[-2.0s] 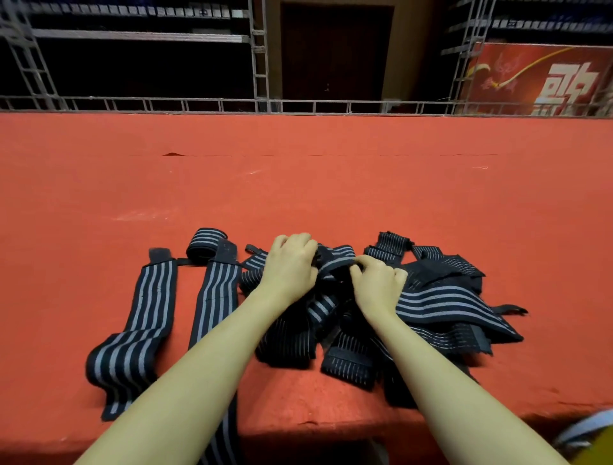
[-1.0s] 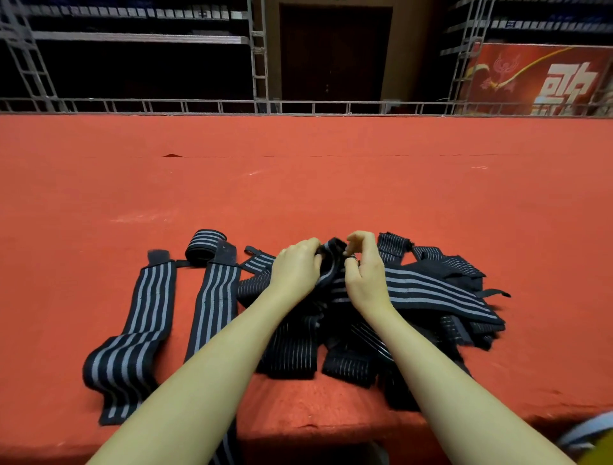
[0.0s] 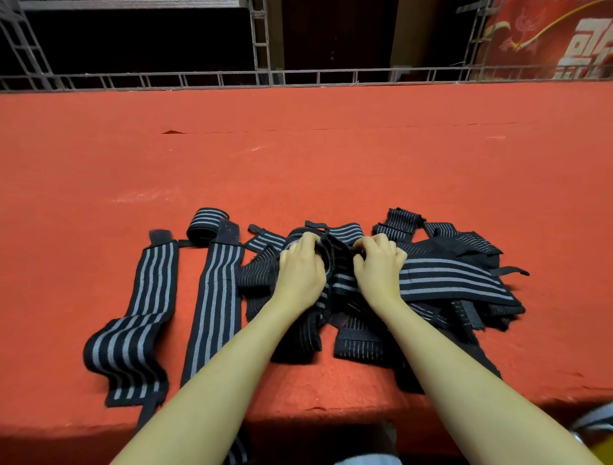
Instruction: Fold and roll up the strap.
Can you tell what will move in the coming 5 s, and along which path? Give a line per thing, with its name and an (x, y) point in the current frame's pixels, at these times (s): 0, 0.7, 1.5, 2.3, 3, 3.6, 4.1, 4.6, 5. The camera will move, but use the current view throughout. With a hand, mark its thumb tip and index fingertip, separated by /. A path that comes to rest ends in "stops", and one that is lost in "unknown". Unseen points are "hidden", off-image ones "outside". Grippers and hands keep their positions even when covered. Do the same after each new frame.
black strap with grey stripes: (321, 251) (330, 242) (322, 239) (321, 217) (325, 193) (325, 165) (342, 168) (359, 184) (362, 165)
black pinstriped strap: (297, 336) (297, 336) (297, 336) (297, 336) (297, 336) (297, 336) (321, 297) (330, 318) (327, 305)
left hand: (310, 253)/(320, 245) (336, 239)/(343, 234) (323, 234)/(323, 251) (316, 201)/(322, 205) (314, 207)/(308, 192) (300, 168)/(296, 166) (335, 228)/(330, 209) (310, 226)/(328, 216) (297, 218)/(307, 206)
right hand: (363, 254)/(358, 247) (362, 253)/(363, 253) (362, 260)/(358, 261) (328, 226)/(322, 218) (351, 146)/(346, 164) (322, 190)/(324, 185) (358, 154)/(379, 187) (406, 152)/(403, 180) (424, 111)/(418, 120)

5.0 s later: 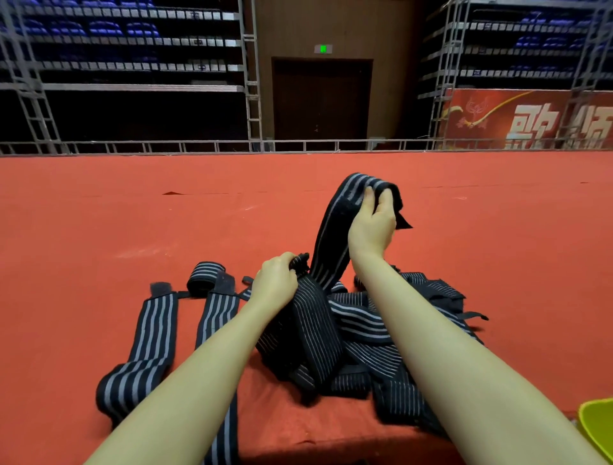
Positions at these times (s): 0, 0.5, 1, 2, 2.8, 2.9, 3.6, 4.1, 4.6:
black strap with grey stripes: (337, 225) (339, 211) (320, 229) (302, 230) (303, 220) (301, 225) (287, 230) (278, 230) (282, 237)
black pinstriped strap: (311, 328) (292, 356) stops
left hand: (287, 267)/(296, 257) (300, 212)/(300, 214) (305, 177)/(296, 155) (287, 198)/(281, 190) (269, 198)/(267, 198) (266, 214)/(264, 214) (269, 221)/(261, 225) (260, 218)/(252, 228) (257, 225)/(247, 235)
right hand: (377, 189)/(376, 194) (361, 148)/(360, 164) (332, 200)/(322, 192) (312, 174)/(309, 173) (325, 222)/(323, 223) (320, 224)/(323, 223) (288, 267)/(317, 238) (281, 274)/(281, 270) (312, 256)/(301, 255)

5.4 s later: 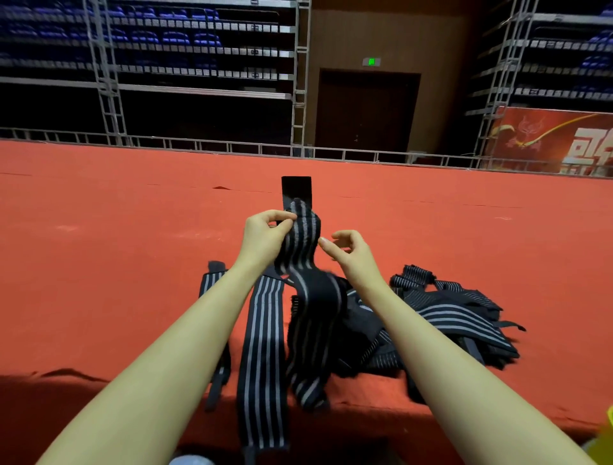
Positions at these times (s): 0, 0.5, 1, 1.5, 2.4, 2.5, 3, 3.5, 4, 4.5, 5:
black strap with grey stripes: (312, 288) (306, 282) (323, 263) (318, 240) (295, 262) (292, 273) (259, 293) (203, 300) (212, 306) (220, 323) (222, 322)
black strap with grey stripes: (212, 286) (212, 286) (212, 286) (212, 286) (212, 286) (212, 286) (212, 286) (212, 286) (212, 286) (212, 286) (185, 307)
left hand: (290, 219)/(297, 218) (317, 241)/(306, 243) (311, 242)/(307, 239) (307, 189)/(298, 192) (281, 213)/(277, 210) (281, 224)/(276, 222) (261, 250)/(255, 243) (215, 263)/(208, 258) (205, 269)/(202, 274) (204, 255)/(194, 252) (193, 274)/(192, 255)
right hand: (320, 239)/(327, 241) (343, 204)/(345, 207) (376, 221)/(388, 218) (349, 220)/(340, 229) (310, 269)/(310, 274) (308, 277)/(307, 282) (270, 311)/(271, 305) (223, 301)/(230, 309) (228, 249)/(229, 251) (217, 280)/(212, 273) (223, 262)/(223, 266)

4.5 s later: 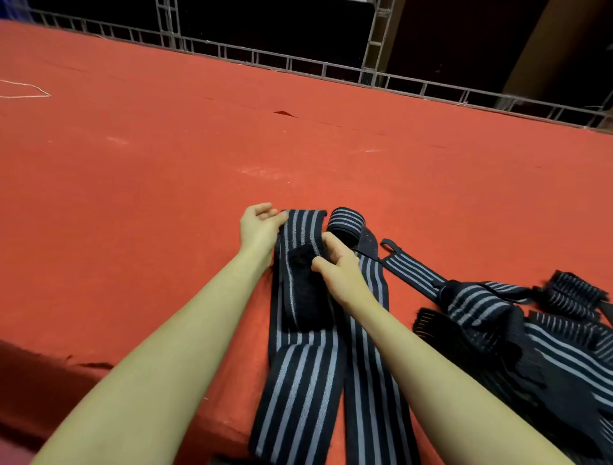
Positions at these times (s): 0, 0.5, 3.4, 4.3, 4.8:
black strap with grey stripes: (306, 321) (298, 306) (544, 372) (530, 360) (518, 348)
black strap with grey stripes: (278, 321) (274, 336) (499, 404) (463, 437) (446, 424)
left hand: (288, 216)/(273, 208) (265, 234)/(266, 208) outside (612, 173)/(586, 156) (544, 218)/(603, 175)
right hand: (311, 263)/(303, 250) (307, 225)/(303, 229) outside outside/(597, 182) (587, 233)/(592, 196)

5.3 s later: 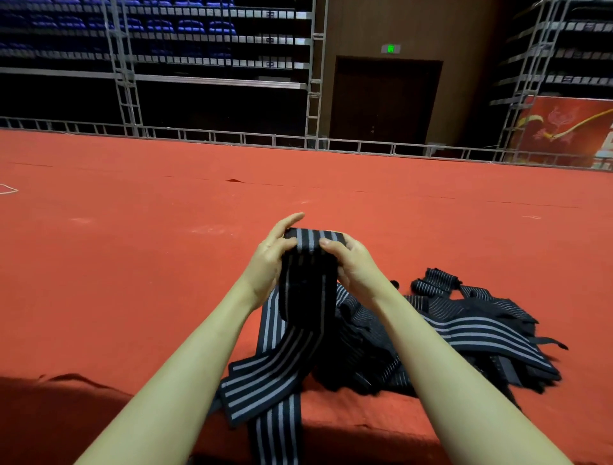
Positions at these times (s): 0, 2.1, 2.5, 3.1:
black strap with grey stripes: (306, 297) hidden (268, 284) (267, 276)
black strap with grey stripes: (273, 350) hidden (261, 290) (262, 279)

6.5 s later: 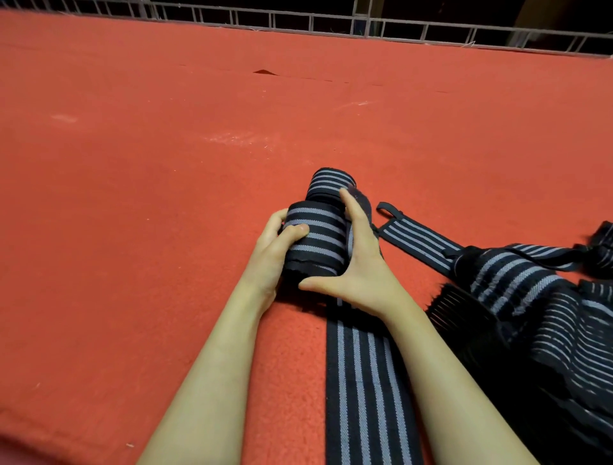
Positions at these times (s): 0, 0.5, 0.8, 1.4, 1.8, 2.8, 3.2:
black strap with grey stripes: hidden hidden (288, 222) (266, 187) (276, 189) (278, 198) (278, 198)
black strap with grey stripes: hidden hidden (288, 222) (266, 187) (276, 189) (278, 198) (278, 198)
black pinstriped strap: (474, 345) (474, 345) (474, 345) (474, 345) (474, 345) (474, 345) (480, 375)

